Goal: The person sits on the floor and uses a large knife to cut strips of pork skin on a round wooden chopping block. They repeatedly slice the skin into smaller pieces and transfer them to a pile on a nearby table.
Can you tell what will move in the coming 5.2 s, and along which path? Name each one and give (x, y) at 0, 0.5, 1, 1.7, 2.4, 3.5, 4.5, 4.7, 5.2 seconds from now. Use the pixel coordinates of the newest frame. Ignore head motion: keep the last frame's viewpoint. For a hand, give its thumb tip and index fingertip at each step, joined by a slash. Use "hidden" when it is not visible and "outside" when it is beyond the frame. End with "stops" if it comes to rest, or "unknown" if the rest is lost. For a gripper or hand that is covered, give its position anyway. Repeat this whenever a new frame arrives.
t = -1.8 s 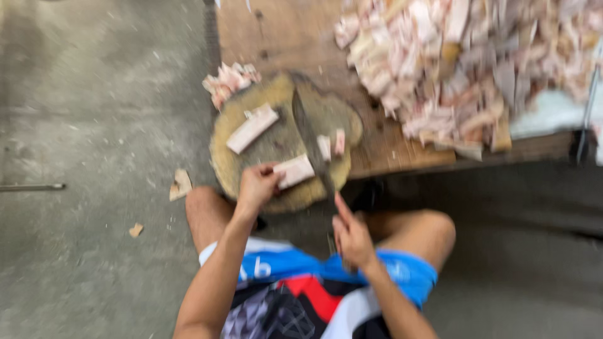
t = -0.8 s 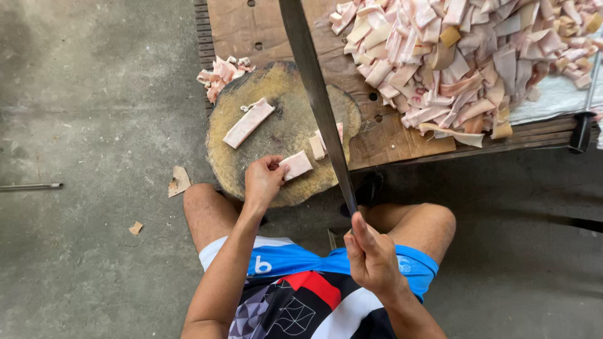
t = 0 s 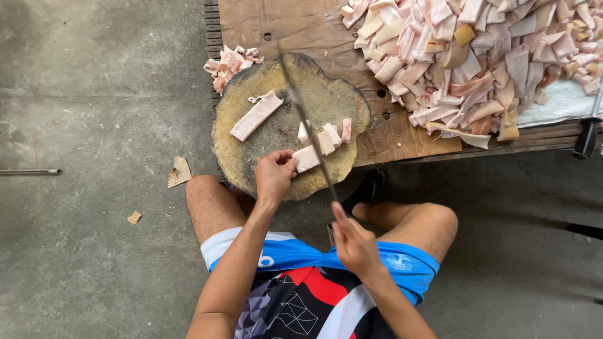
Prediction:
large machete-style knife: (316, 151) (339, 142) (353, 123) (343, 124) (355, 124) (291, 167) (300, 148) (301, 158) (299, 158)
short pork skin strip: (304, 159) (306, 157) (305, 156) (305, 156) (334, 134) hidden hidden hidden hidden
short pork skin strip: (256, 116) (256, 116) (256, 116) (256, 116) (256, 116) (265, 161) (278, 158) stops
bunch of chopped pork skin pieces: hidden hidden hidden hidden (335, 133) (326, 122) stops
left hand: (295, 159)/(293, 153) (296, 158)/(293, 152) (288, 155)/(286, 152) (284, 154)/(285, 151) (322, 119)/(322, 110) (252, 167)/(251, 160) (262, 162)/(261, 156) stops
right hand: (334, 225)/(337, 200) (350, 219)/(358, 188) (364, 248)/(386, 230) (361, 241)/(374, 216) (359, 214)/(369, 184) (320, 225)/(316, 199) (328, 216)/(326, 191) (323, 213)/(322, 185) (321, 216)/(318, 190)

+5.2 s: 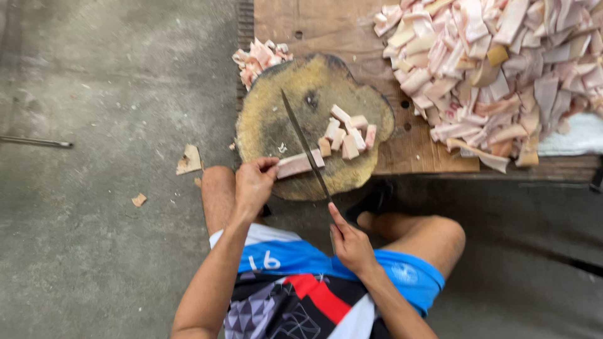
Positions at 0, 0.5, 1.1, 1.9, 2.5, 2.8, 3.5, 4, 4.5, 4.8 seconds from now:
large machete-style knife: (315, 168) (306, 159) (316, 135) (406, 154) (392, 162) (387, 163) (394, 164) (394, 166) (394, 166) (399, 169)
bunch of chopped pork skin pieces: (347, 133) (347, 133) (347, 133) (343, 136) (328, 148) (338, 148) (354, 75) stops
left hand: (276, 166)/(275, 159) (283, 170)/(281, 163) (259, 171)/(262, 163) (356, 174)/(353, 123) (326, 205)/(346, 157) (346, 180)/(355, 152) (366, 84)/(361, 73) (371, 76)/(366, 54) (337, 103)/(336, 91) (370, 153)/(375, 122)
right hand: (330, 227)/(331, 201) (328, 232)/(328, 209) (335, 240)/(341, 219) (394, 221)/(412, 195) (384, 220)/(399, 197) (379, 217)/(394, 194) (385, 211)/(399, 191) (386, 211)/(399, 191) (384, 214)/(399, 193) (387, 215)/(404, 195)

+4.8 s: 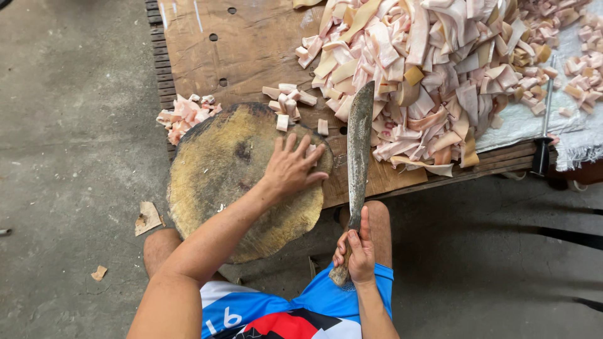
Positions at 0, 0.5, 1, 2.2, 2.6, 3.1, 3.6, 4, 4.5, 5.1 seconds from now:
large machete-style knife: (357, 184) (362, 182) (369, 189) (372, 180) (372, 189) (318, 207) (313, 210) (310, 209) (303, 213) (301, 214)
handful of long pale pork skin strips: hidden hidden (329, 82) (338, 84) (293, 115) (236, 184) (214, 198) (207, 200) stops
handful of pink pork skin strips: hidden hidden hidden hidden hidden hidden hidden (314, 50) (316, 59) (321, 40)
left hand: (324, 174)/(324, 140) (298, 109)/(298, 104) (333, 95)/(321, 88) (347, 95)/(339, 90) (310, 134)/(305, 125) (244, 193)/(232, 185) (243, 204)/(244, 188) (346, 144)/(343, 133) (326, 80)/(314, 76) (319, 51)/(317, 40)
right hand: (351, 234)/(366, 209) (355, 237)/(369, 213) (354, 249)/(372, 227) (360, 233)/(375, 210) (368, 244)/(380, 217) (331, 257)/(332, 225) (329, 252)/(326, 219) (323, 252)/(324, 227) (317, 248)/(311, 243) (312, 244)/(308, 243)

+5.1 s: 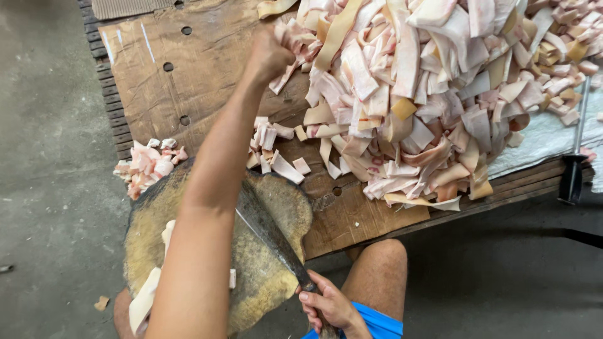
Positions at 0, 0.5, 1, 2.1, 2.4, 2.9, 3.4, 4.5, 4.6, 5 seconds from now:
large machete-style knife: (288, 256) (290, 236) (324, 235) (303, 246) (305, 249) (297, 248) (322, 238) (293, 267) (293, 270) (281, 270)
handful of long pale pork skin strips: (158, 273) (158, 273) (158, 273) (143, 336) outside stops
handful of pink pork skin strips: (292, 47) (295, 61) (214, 273) outside outside stops
long pink pork skin strip: hidden hidden (256, 226) (231, 223) (243, 204) (237, 201) (241, 175) (233, 186) (234, 187) (232, 181)
left hand: (294, 56)/(291, 41) (310, 50)/(299, 55) (252, 230)/(234, 213) (174, 235)/(155, 217) (243, 223)/(228, 202) (231, 201)/(234, 197) (248, 193)/(234, 185) (229, 198)/(231, 193) (230, 199)/(231, 195) (232, 202)/(232, 201)
right hand: (302, 295)/(299, 290) (303, 271)/(302, 268) (339, 279)/(336, 270) (320, 288)/(309, 269) (316, 293)/(307, 272) (312, 296)/(303, 275) (324, 301)/(324, 271) (317, 332)/(318, 299) (318, 337)/(319, 304) (307, 322)/(302, 294)

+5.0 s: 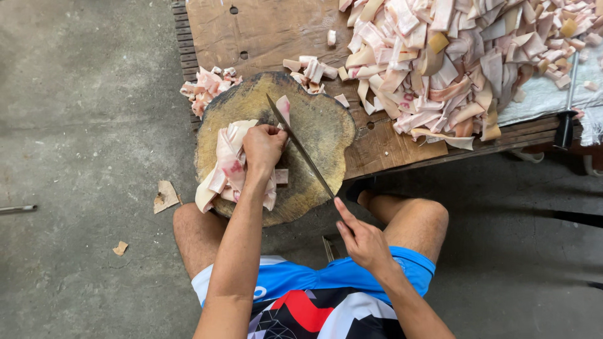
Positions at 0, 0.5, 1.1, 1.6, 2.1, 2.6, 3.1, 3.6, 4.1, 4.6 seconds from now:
large machete-style knife: (320, 179) (316, 172) (308, 172) (350, 185) (352, 187) (359, 160) (350, 180) (334, 169) (334, 147) (340, 154)
long pink pork skin strip: (283, 117) (296, 127) (295, 126) (301, 140) (306, 138) (342, 122) (306, 163) (303, 164) (302, 163) (298, 153)
left hand: (282, 131)/(280, 133) (283, 133)/(284, 136) (284, 141)/(286, 143) (224, 81)/(222, 78) (294, 154)/(281, 144) (335, 129)/(340, 122) (284, 165)/(284, 159) (280, 172)/(281, 166) (278, 171)/(279, 166) (275, 172)/(276, 168)
right hand: (338, 223)/(337, 196) (335, 220)/(336, 190) (324, 220)/(326, 190) (356, 232)/(363, 203) (366, 215)/(357, 201) (369, 199)/(364, 180) (355, 226)/(359, 200) (344, 219)/(346, 194) (352, 226)/(359, 199) (350, 202)/(351, 176)

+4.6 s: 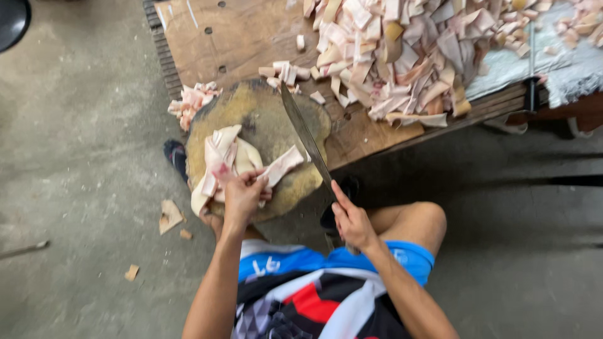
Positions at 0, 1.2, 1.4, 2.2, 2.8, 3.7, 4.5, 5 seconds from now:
large machete-style knife: (320, 165) (313, 168) (310, 167) (298, 180) (299, 187) (299, 137) (293, 153) (289, 182)
long pink pork skin strip: (281, 167) (276, 173) (276, 175) (283, 177) (287, 180) (282, 175) (282, 176) (284, 170)
right hand: (335, 208)/(333, 184) (329, 213)/(329, 188) (328, 221)/(328, 196) (318, 228)/(314, 205) (314, 230)/(310, 206) (333, 242)/(338, 218) (325, 239)/(327, 212) (314, 232)/(311, 210)

